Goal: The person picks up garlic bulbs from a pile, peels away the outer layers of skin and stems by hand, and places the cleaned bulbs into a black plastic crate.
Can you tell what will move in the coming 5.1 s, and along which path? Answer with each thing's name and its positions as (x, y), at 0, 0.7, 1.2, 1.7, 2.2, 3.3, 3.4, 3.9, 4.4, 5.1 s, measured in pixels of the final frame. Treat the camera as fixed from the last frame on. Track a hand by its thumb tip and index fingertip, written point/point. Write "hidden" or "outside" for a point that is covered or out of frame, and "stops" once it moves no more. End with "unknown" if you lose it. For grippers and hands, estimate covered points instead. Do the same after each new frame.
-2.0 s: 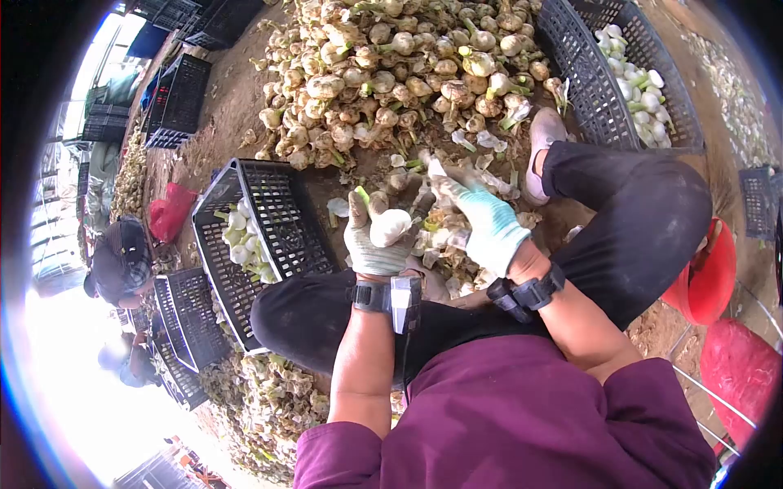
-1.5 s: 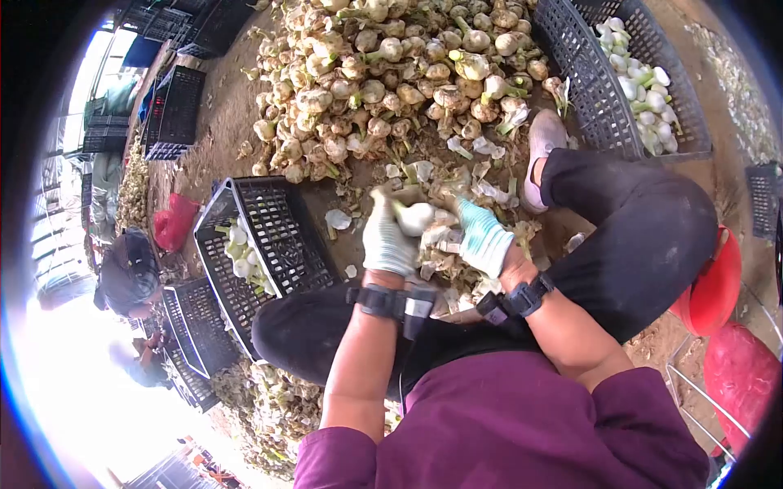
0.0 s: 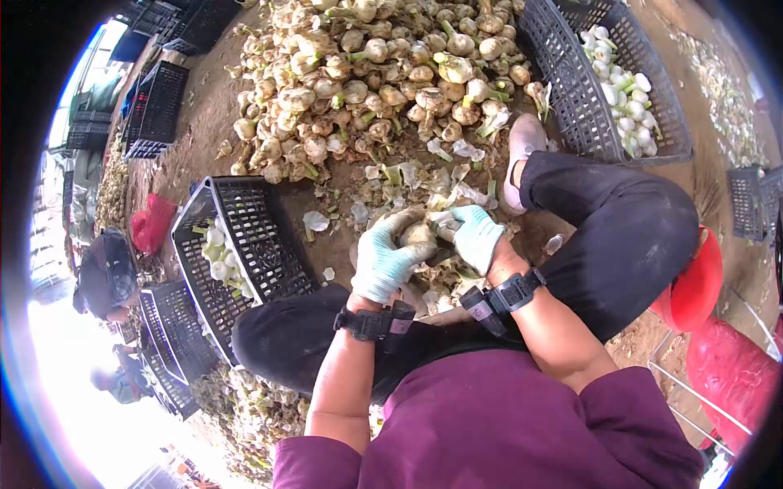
garlic bulb with green stem: (417, 237) (389, 236) (386, 250) (403, 253) (404, 243) (482, 140) (571, 79) hidden hidden hidden
garlic bulb with green stem: hidden hidden hidden hidden hidden hidden hidden (406, 171) (422, 215) (415, 240)
left hand: (431, 244)/(417, 213) (364, 229)/(396, 219) (366, 226)/(390, 219) (393, 225)/(403, 212) (371, 216)/(389, 217) (405, 162)/(413, 156) (392, 158)/(383, 148) (400, 151)/(395, 161) (438, 230)/(420, 191) (426, 256)/(422, 221)
right hand: (442, 233)/(440, 223) (432, 237)/(427, 222) (461, 215)/(459, 206) (426, 250)/(419, 237) (432, 251)/(435, 245) (498, 161)/(488, 133) (560, 122)/(543, 97) (454, 175)/(455, 168) (438, 211)/(431, 200) (450, 237)/(431, 226)

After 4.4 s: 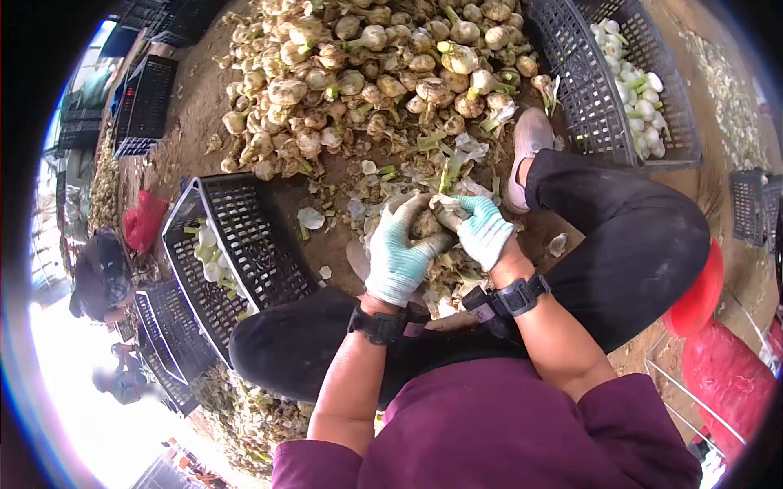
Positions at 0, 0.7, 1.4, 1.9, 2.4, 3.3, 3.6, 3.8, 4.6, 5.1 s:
garlic bulb with green stem: (426, 224) (419, 252) (407, 237) (406, 249) (404, 254) (402, 284) (415, 281) (393, 257) (474, 156) hidden
left hand: (443, 240)/(424, 198) (432, 274)/(427, 234) (395, 240)/(397, 218) (398, 242)/(397, 223) (400, 258)/(396, 223) (408, 257)/(413, 242) (420, 260)/(424, 247) (366, 229)/(384, 224) (408, 143)/(419, 139) (387, 131)/(383, 139)
right hand: (444, 220)/(435, 207) (455, 247)/(435, 235) (444, 236)/(440, 218) (442, 235)/(443, 225) (423, 250)/(431, 230) (436, 244)/(408, 220) (442, 223)/(433, 219) (466, 200)/(457, 189) (500, 162)/(503, 145) (476, 162)/(475, 155)

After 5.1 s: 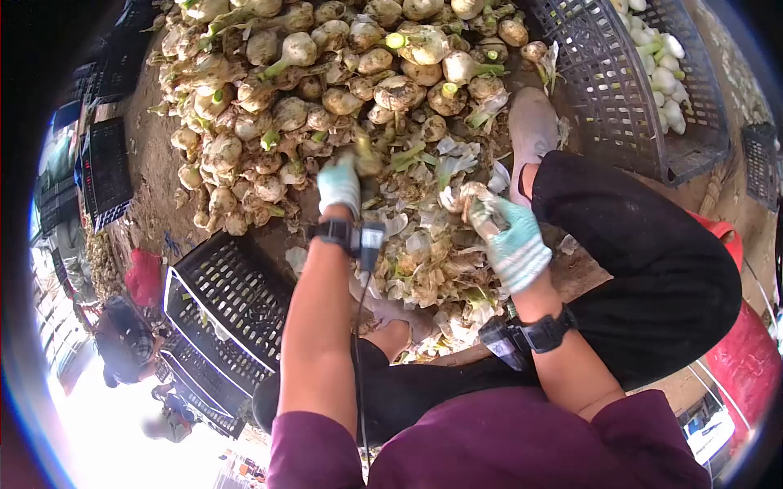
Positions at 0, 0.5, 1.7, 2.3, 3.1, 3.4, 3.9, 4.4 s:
garlic bulb with green stem: (365, 160) (417, 301) (387, 361) (402, 356) (413, 369) (399, 335) (412, 368) (408, 373)
left hand: (352, 155)/(351, 161) (438, 314)/(405, 273) (406, 375)/(378, 338) (399, 378)/(395, 329) (420, 398)/(387, 323) (398, 378)/(384, 328) (408, 400)/(401, 346) (402, 388)/(391, 347)
right hand: (467, 216)/(465, 197) (434, 292)/(435, 273) (447, 314)/(444, 299) (440, 345)/(435, 329) (439, 346)/(432, 327) (465, 301)/(464, 289) (446, 342)/(438, 324) (443, 372)/(435, 346)

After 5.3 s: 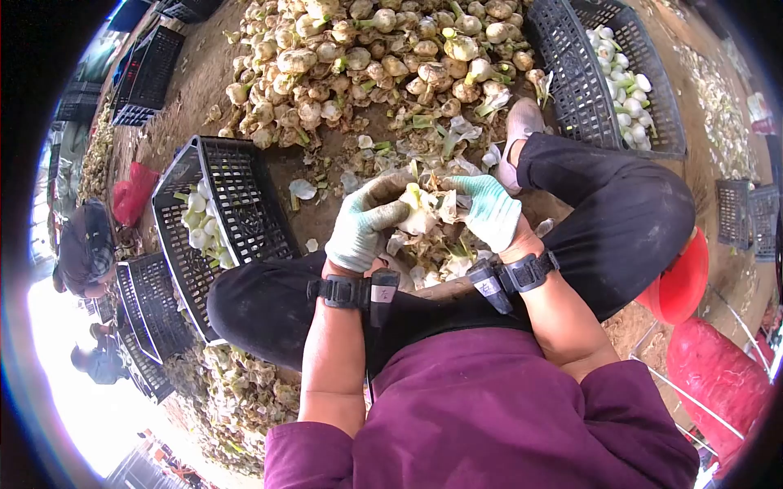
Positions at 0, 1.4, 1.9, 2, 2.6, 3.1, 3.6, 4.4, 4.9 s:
garlic bulb with green stem: (417, 214) (401, 198) (390, 197) (393, 199) (404, 205) (381, 198) (395, 188) (419, 198) (419, 197)
left hand: (404, 204)/(409, 178) (379, 183)/(392, 167) (376, 191)/(382, 174) (373, 187)/(386, 173) (383, 182)/(400, 169) (344, 176)/(378, 169) (355, 168)/(388, 159) (404, 177)/(410, 180) (399, 176)/(407, 176)
right hand: (451, 201)/(455, 184) (467, 175)/(462, 165) (461, 181)/(456, 171) (451, 176)/(448, 163) (435, 205)/(436, 189) (408, 208)/(402, 171) (410, 213)/(422, 194) (450, 192)/(436, 176) (446, 194)/(441, 180)

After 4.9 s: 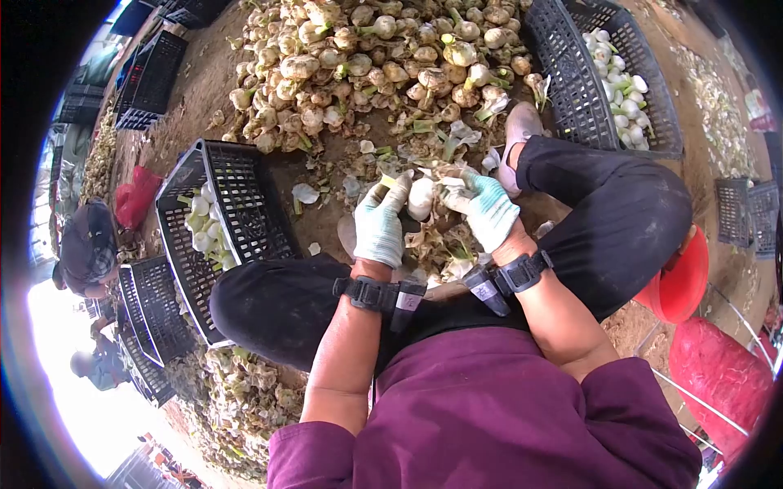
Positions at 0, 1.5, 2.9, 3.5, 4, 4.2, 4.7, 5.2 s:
garlic bulb with green stem: hidden (455, 165) (422, 204) (411, 194) (415, 188) (436, 197) (426, 197) (429, 189)
left hand: (401, 177)/(408, 177) (461, 167)/(451, 152) (422, 215)/(425, 187) (389, 175)/(418, 188) (413, 185)/(405, 162) (438, 209)/(433, 173) (425, 201)/(422, 175) (433, 199)/(424, 170)
right hand: (446, 195)/(441, 181) (496, 141)/(494, 137) (442, 198)/(439, 186) (444, 196)/(438, 185) (459, 196)/(459, 182) (478, 166)/(474, 157) (462, 199)/(458, 178) (443, 200)/(455, 183)

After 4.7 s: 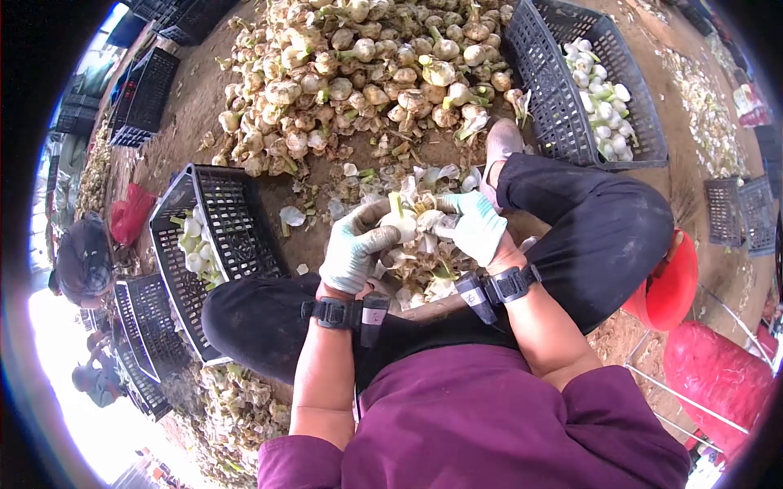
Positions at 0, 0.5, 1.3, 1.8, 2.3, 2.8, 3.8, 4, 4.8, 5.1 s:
garlic bulb with green stem: (399, 224) (402, 216) (407, 230) (407, 226) (397, 226) (383, 211) (431, 200) (435, 199) (382, 178) (562, 56)
left hand: (396, 229)/(395, 202) (404, 227)/(396, 198) (401, 235)/(403, 210) (401, 217)/(401, 204) (380, 201)/(390, 199) (351, 182)/(379, 181) (424, 166)/(435, 170) (426, 165)/(437, 170) (354, 148)/(388, 146) (470, 71)/(475, 73)
right hand: (434, 224)/(431, 204) (416, 225)/(429, 208) (431, 234)/(434, 209) (428, 217)/(430, 204) (421, 216)/(423, 212) (424, 210)/(420, 196) (438, 213)/(433, 193) (441, 211)/(436, 192) (434, 204)/(438, 182) (442, 199)/(440, 189)

